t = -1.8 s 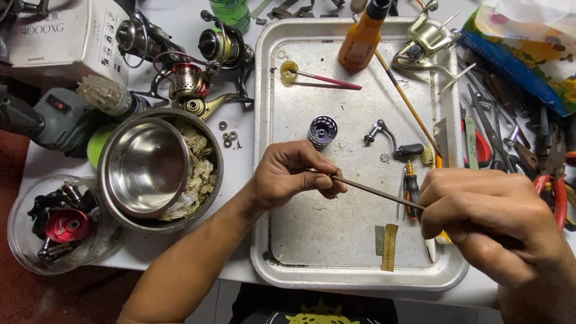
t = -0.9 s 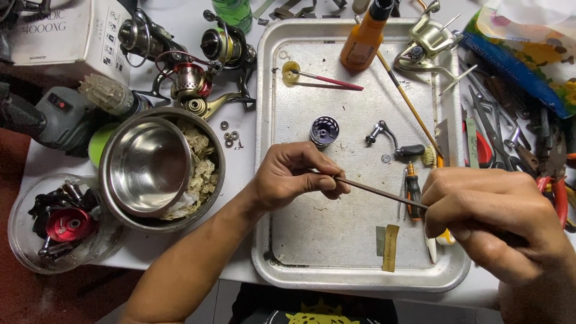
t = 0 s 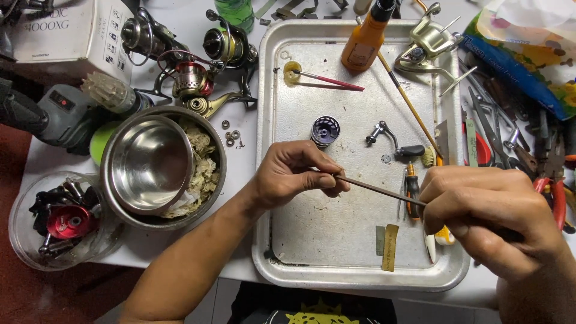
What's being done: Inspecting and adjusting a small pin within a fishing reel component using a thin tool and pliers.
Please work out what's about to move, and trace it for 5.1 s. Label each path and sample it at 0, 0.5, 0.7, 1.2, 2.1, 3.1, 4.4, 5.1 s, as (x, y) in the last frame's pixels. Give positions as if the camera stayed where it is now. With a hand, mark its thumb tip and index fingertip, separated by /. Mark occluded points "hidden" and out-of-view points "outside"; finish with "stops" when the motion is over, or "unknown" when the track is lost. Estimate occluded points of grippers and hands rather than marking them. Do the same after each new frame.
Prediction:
thin needle file with black and yellow handle: (419, 202) (424, 203) (421, 203) (422, 202) (423, 207) (418, 211) (418, 211) (454, 184)
right hand: (449, 221)/(431, 239) (453, 221)/(437, 240) (448, 219)/(434, 241) (446, 217)/(437, 240) (445, 222)/(435, 244) (450, 227)/(436, 250) (442, 224)/(434, 247) (497, 207)/(469, 220)

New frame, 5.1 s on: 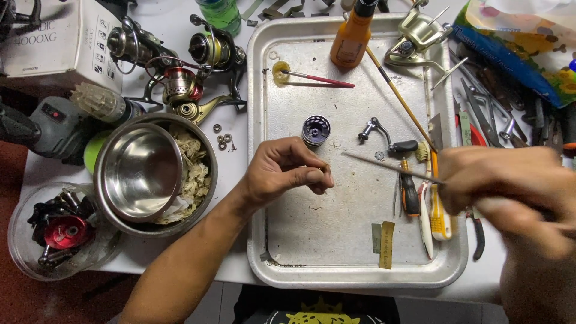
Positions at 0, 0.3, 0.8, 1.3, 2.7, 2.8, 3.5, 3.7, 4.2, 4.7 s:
thin needle file with black and yellow handle: (438, 182) (439, 190) (410, 199) (402, 194) (406, 195) (415, 200) (406, 195) (417, 200) (442, 199) (418, 212)
small metal pinion gear: (321, 171) (313, 167) (319, 179) (328, 176) (331, 183) (334, 185) (329, 181) (334, 183) (338, 188) (329, 181)
left hand: (320, 178)/(320, 170) (305, 170)/(311, 161) (313, 181)/(317, 172) (323, 179)/(326, 172) (325, 181)/(329, 180) (327, 184)/(330, 182) (323, 178)/(324, 178) (327, 180)/(329, 180) (330, 189)/(329, 189) (323, 177)/(328, 174)
right hand: (479, 205)/(455, 218) (486, 235)/(440, 220) (438, 217)/(404, 220) (420, 210)/(400, 219) (432, 209)/(411, 221) (438, 215)/(416, 221) (431, 211)/(408, 220) (438, 215)/(416, 222) (477, 221)/(451, 224) (442, 226)/(422, 238)

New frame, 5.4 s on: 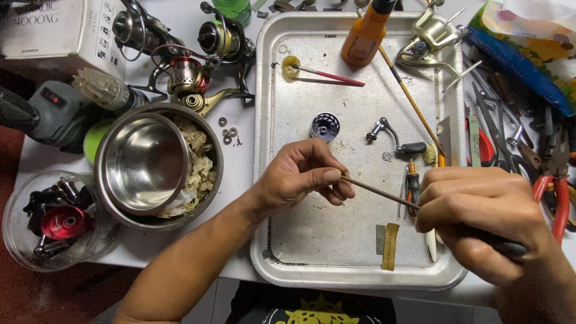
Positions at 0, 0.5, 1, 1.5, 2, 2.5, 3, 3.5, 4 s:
thin needle file with black and yellow handle: (418, 207) (501, 195) (436, 158) (435, 139) (399, 166) (390, 168) (378, 171) (380, 163) (383, 193)
small metal pinion gear: (342, 176) (332, 162) (330, 165) (333, 164) (353, 170) (351, 171) (347, 176) (342, 162) (331, 149)
left hand: (337, 177)/(338, 173) (327, 162)/(330, 159) (322, 165)/(334, 151) (326, 168)/(331, 156) (353, 180)/(354, 159) (346, 180)/(345, 180) (344, 181)/(342, 195) (338, 169)/(338, 184) (327, 158)/(321, 169)
right hand: (435, 214)/(429, 240) (531, 213)/(503, 228) (489, 191)/(435, 178) (443, 157)/(432, 123) (361, 173)/(349, 170) (357, 174)/(358, 182) (351, 180)/(358, 189) (376, 162)/(356, 159) (374, 192)/(352, 158)

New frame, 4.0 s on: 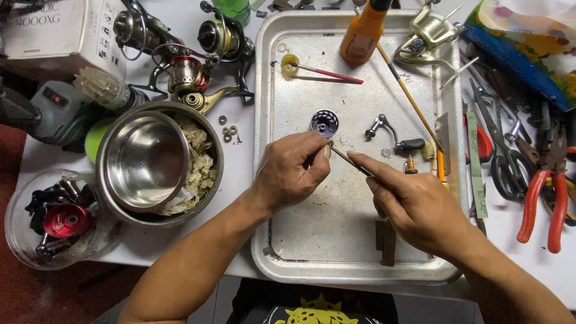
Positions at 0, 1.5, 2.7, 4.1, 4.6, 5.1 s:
thin needle file with black and yellow handle: (378, 181) (361, 192) stops
small metal pinion gear: (329, 144) (316, 144) hidden (326, 142) (327, 151) (322, 148)
red-handled pliers: (551, 171) (573, 183) (380, 165) (380, 174) (383, 176) (377, 177)
left hand: (325, 152)/(320, 164) (313, 149)/(316, 165) (340, 155)/(341, 130) (309, 152)/(319, 138) (316, 158)/(325, 146) (315, 151)/(315, 131)
right hand: (373, 187)/(351, 153) (559, 186)/outside (362, 172)/(351, 147) (383, 189)/(371, 148) (391, 192)/(376, 159) (379, 190)/(368, 159)

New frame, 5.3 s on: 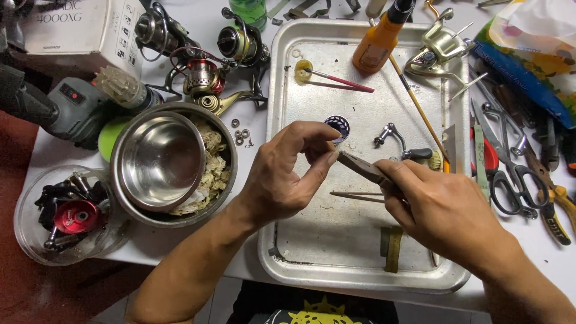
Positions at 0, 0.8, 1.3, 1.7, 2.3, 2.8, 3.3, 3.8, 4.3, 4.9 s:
thin needle file with black and yellow handle: (378, 193) (378, 193) (378, 193) (378, 193) (378, 193) (385, 198) (468, 148) (429, 142) (417, 150) (393, 172)
small metal pinion gear: (338, 153) (332, 170) (349, 147) (323, 141) (287, 118) (343, 128) (359, 150) (360, 163) (377, 174) (377, 184)
red-handled pliers: (392, 184) (390, 193) (395, 188) (367, 187) (321, 181) (311, 191) (319, 199) (321, 209) (330, 214) (328, 220)
left hand: (332, 156)/(334, 137) (327, 173)/(336, 149) (351, 177)/(351, 134) (361, 183)/(367, 159) (285, 147)/(337, 146) (339, 145)/(358, 140) (357, 170)/(368, 150) (363, 179)/(369, 163) (376, 193)/(381, 178) (376, 201)/(372, 195)
right hand: (387, 195)/(378, 165) (390, 206)/(377, 179) (390, 200)/(383, 165) (356, 205)/(383, 162) (322, 224)/(351, 197) (383, 205)/(396, 198) (468, 162)/(482, 143) (447, 142)/(444, 133) (393, 164)/(393, 164) (379, 184)/(384, 184)

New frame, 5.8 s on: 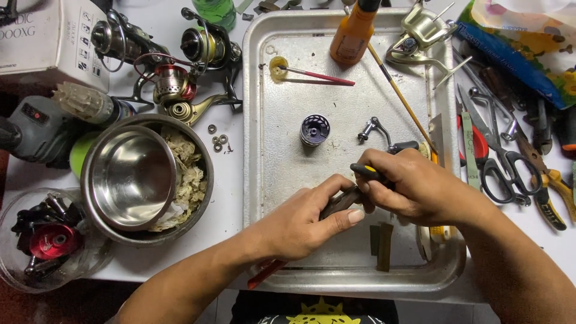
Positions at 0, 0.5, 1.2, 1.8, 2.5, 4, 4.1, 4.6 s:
thin needle file with black and yellow handle: (370, 181) (440, 151) (399, 157) (394, 162) (400, 160) (394, 167) (385, 171) (386, 171)
left hand: (359, 213)/(359, 199) (355, 200)/(366, 175) (352, 193)/(356, 186) (353, 195)/(355, 188) (352, 192)/(352, 187) (352, 191)/(349, 190) (352, 190)/(350, 189) (352, 192)/(356, 186)
right hand: (360, 187)/(367, 187) (500, 148)/(452, 167) (472, 135)/(420, 172) (461, 144)/(419, 178) (490, 147)/(431, 178) (462, 159)/(417, 183) (444, 170)/(410, 187) (449, 165)/(403, 191)

